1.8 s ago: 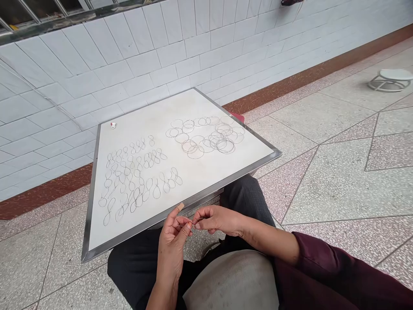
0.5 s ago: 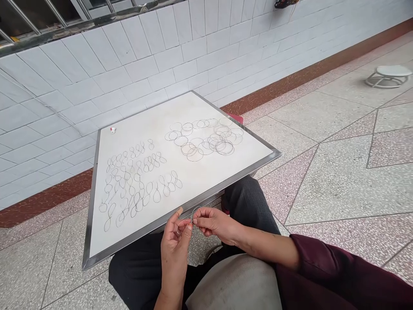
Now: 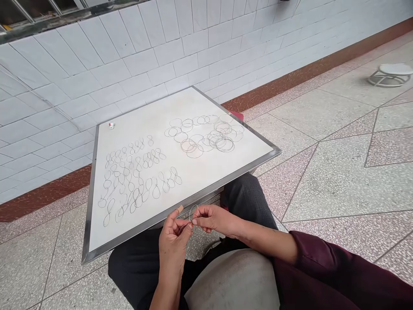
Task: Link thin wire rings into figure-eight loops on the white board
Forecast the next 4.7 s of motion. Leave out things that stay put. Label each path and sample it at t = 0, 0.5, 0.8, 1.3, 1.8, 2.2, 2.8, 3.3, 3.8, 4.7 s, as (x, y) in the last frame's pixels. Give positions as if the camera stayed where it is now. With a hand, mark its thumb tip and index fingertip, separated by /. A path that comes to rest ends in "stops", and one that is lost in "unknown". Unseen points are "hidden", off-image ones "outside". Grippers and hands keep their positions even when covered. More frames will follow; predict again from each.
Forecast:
right hand: (190, 224)/(195, 224) (189, 218)/(194, 222) (190, 215)/(194, 221) (190, 215)/(194, 219) (190, 215)/(194, 218) (192, 214)/(194, 218) (191, 217)/(193, 215) (193, 215)/(194, 217) (192, 220)/(189, 218) (190, 223)/(192, 220)

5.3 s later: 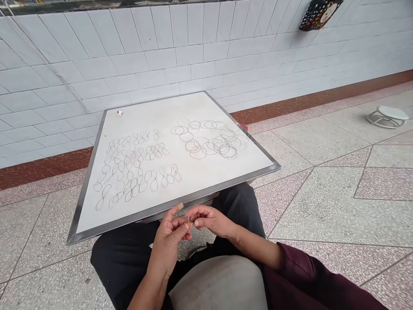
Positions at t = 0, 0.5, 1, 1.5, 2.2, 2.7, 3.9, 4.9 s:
thin wire loop: (190, 223) (193, 225) (192, 228) (194, 227) (193, 221) (192, 209) (186, 214) (186, 202)
left hand: (190, 220)/(182, 205) (193, 221)/(186, 208) (194, 224)/(187, 211) (196, 227)/(187, 207) (190, 224)/(188, 208) (191, 214)/(177, 200) (187, 215)/(179, 204) (187, 203)/(179, 195)
right hand: (193, 225)/(186, 218) (193, 225)/(189, 220) (195, 231)/(191, 226) (200, 230)/(194, 229) (197, 225)/(192, 223) (195, 216)/(194, 197) (187, 215)/(188, 210) (184, 200)/(185, 194)

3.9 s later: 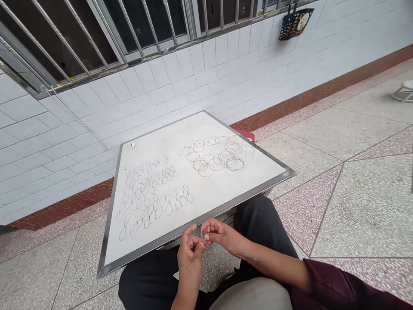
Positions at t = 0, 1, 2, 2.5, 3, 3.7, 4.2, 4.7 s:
thin wire loop: (203, 237) (201, 224) (195, 190) (196, 191) (198, 192) (194, 192) (194, 191) (195, 195)
left hand: (204, 238)/(195, 226) (203, 225)/(194, 217) unknown
right hand: (203, 238)/(204, 232) (199, 222)/(199, 215) (196, 189)/(190, 185) (197, 189)/(192, 183) (199, 186)/(195, 183) (200, 195)/(196, 191) (202, 192)/(198, 190) (197, 196)/(198, 195)

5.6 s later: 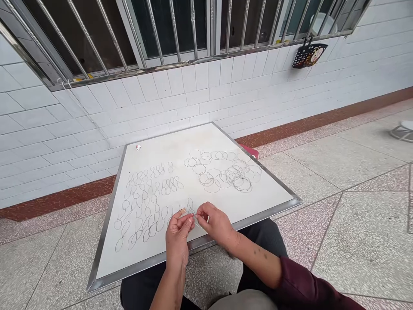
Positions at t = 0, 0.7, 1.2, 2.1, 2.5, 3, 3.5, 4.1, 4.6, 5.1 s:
thin wire loop: (194, 217) (194, 224) (195, 227) (195, 231) (196, 231) (196, 235) (197, 240) (198, 242) (200, 250) (201, 255)
left hand: (191, 215)/(185, 210) (192, 218)/(185, 213) (194, 221)/(186, 214) (193, 222)/(183, 214) (194, 223)/(184, 216) (195, 228)/(184, 222) (196, 233)/(184, 224) (199, 238)/(179, 221) (203, 242)/(184, 226) (204, 246)/(185, 226)
right hand: (199, 216)/(199, 217) (196, 225)/(195, 226) (198, 227)/(196, 229) (196, 236)/(198, 231) (198, 231)/(198, 234) (195, 235)/(197, 235) (198, 241)/(200, 245) (198, 240)/(198, 240) (201, 248)/(198, 242) (204, 250)/(198, 244)

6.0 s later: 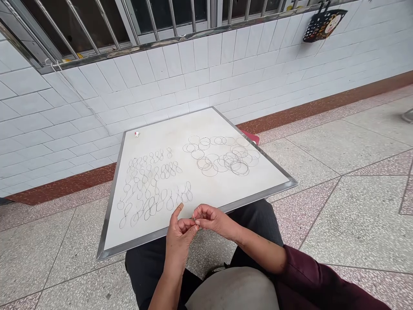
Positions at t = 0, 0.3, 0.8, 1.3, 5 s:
right hand: (195, 222)/(195, 220) (195, 222)/(194, 220) (194, 219)/(195, 216) (194, 219)/(195, 216) (220, 168)/(218, 169)

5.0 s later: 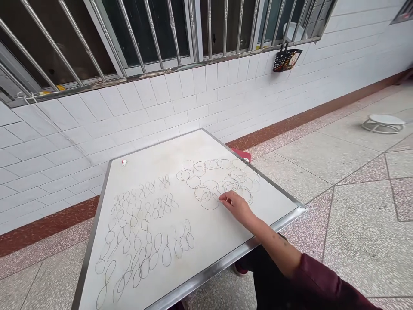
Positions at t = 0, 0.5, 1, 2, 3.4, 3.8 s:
tangled bunch of thin wire rings: (206, 196) (207, 196) (212, 193) (221, 210) stops
right hand: (222, 199)/(220, 200) (216, 207)/(215, 212) (227, 200)/(227, 201) (228, 208)/(229, 212) (234, 209)/(235, 208) (232, 211)/(232, 210)

